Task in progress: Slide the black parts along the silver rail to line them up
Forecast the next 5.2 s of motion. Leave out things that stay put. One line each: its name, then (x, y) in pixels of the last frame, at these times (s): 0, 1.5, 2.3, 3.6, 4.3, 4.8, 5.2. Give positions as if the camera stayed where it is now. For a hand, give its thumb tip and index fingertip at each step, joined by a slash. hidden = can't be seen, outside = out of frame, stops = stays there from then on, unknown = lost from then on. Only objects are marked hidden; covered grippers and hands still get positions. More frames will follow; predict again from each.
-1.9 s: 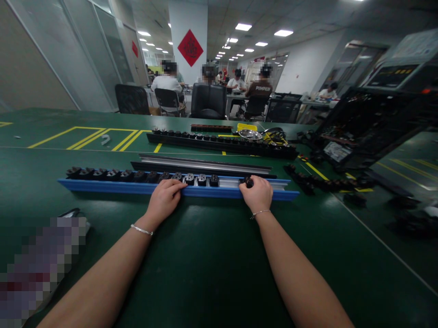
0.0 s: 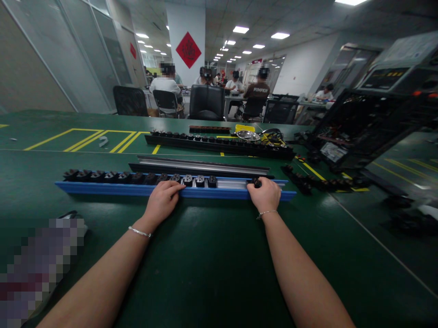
black plastic socket module: (257, 183) (263, 184) (267, 185) (273, 185) (277, 185) (279, 185) (282, 186)
right hand: (253, 184)/(255, 186) (259, 185)/(260, 183) (263, 185)/(265, 182) (269, 186)/(271, 183) (273, 186)/(274, 185) (275, 186)/(277, 183) (277, 186)/(278, 184)

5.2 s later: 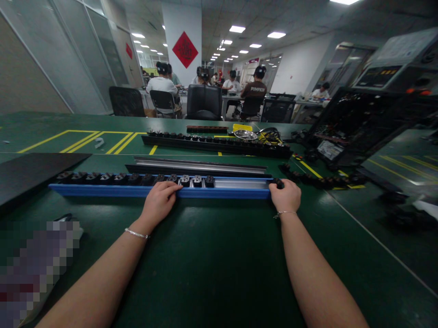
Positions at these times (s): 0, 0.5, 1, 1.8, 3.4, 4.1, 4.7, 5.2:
black plastic socket module: (279, 184) (282, 184) (288, 184) (296, 185) hidden (300, 191) stops
right hand: (275, 185)/(275, 183) (278, 185)/(280, 182) (283, 185)/(284, 183) (292, 185)/(291, 187) unknown

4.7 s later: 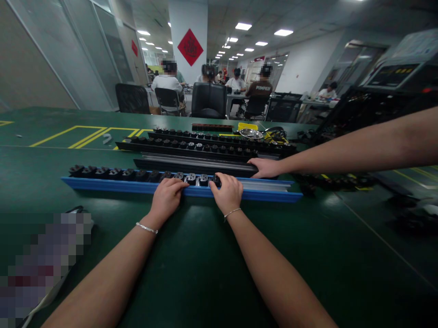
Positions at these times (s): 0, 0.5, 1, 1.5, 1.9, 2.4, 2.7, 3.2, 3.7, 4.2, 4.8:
black plastic socket module: (216, 181) (217, 181) (219, 181) (227, 181) (228, 181) (229, 182) (230, 182) (231, 181) (233, 182) (235, 182) (236, 182)
right hand: (211, 182)/(215, 175) (213, 182)/(216, 177) (215, 181)/(217, 177) (224, 181)/(225, 179) (225, 182)/(226, 179) (226, 182)/(227, 181) (226, 182)/(226, 182) (226, 182)/(228, 180) (230, 182)/(230, 182) (232, 183)/(232, 182) (234, 183)/(234, 182)

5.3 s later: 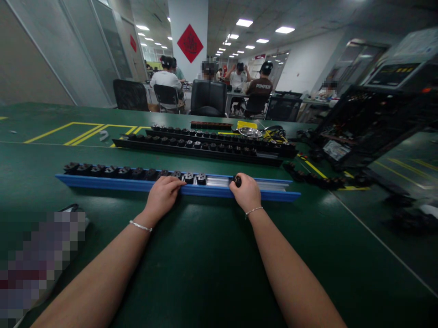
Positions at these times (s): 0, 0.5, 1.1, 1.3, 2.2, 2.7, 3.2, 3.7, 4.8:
black plastic socket module: (237, 180) (238, 181) (241, 182) (241, 182) (244, 181) (247, 181) (250, 182) (253, 182) (256, 183)
right hand: (234, 182)/(234, 181) (235, 182)/(235, 181) (238, 183)/(238, 180) (238, 183)/(238, 180) (241, 183)/(240, 182) (243, 183)/(243, 182) (246, 184)/(247, 182) (248, 183)/(249, 181) (251, 184)/(251, 180)

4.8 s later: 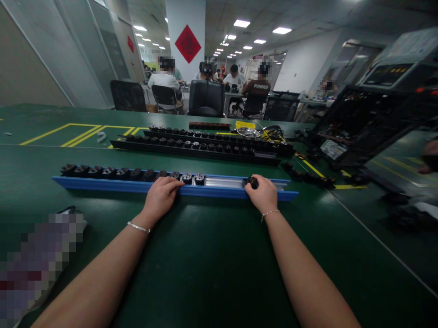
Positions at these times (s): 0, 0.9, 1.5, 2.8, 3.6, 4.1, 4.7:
black plastic socket module: (254, 182) (257, 182) (261, 183) (266, 183) (269, 183) stops
right hand: (249, 184)/(249, 180) (252, 184)/(252, 180) (256, 184)/(256, 180) (262, 184)/(262, 180) (265, 185)/(265, 180) (266, 185)/(266, 181) (268, 185)/(269, 180)

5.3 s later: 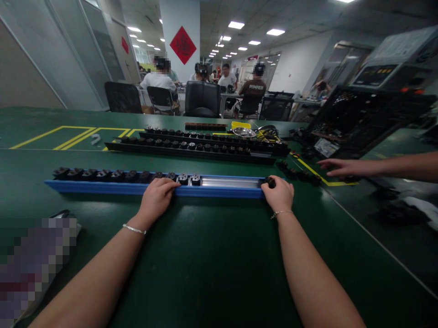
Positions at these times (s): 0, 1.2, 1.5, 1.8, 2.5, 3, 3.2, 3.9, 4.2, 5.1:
black plastic socket module: (270, 182) (273, 182) (275, 182) (278, 183) (281, 183) (282, 183) (282, 183) (289, 183) (291, 184) (295, 184)
right hand: (266, 184)/(267, 179) (269, 184)/(271, 179) (271, 184)/(272, 179) (272, 184)/(273, 179) (275, 184)/(276, 179) (276, 185)/(278, 179) (276, 185)/(279, 180) (282, 185)/(285, 180) (285, 185)/(288, 180) (288, 186)/(292, 180)

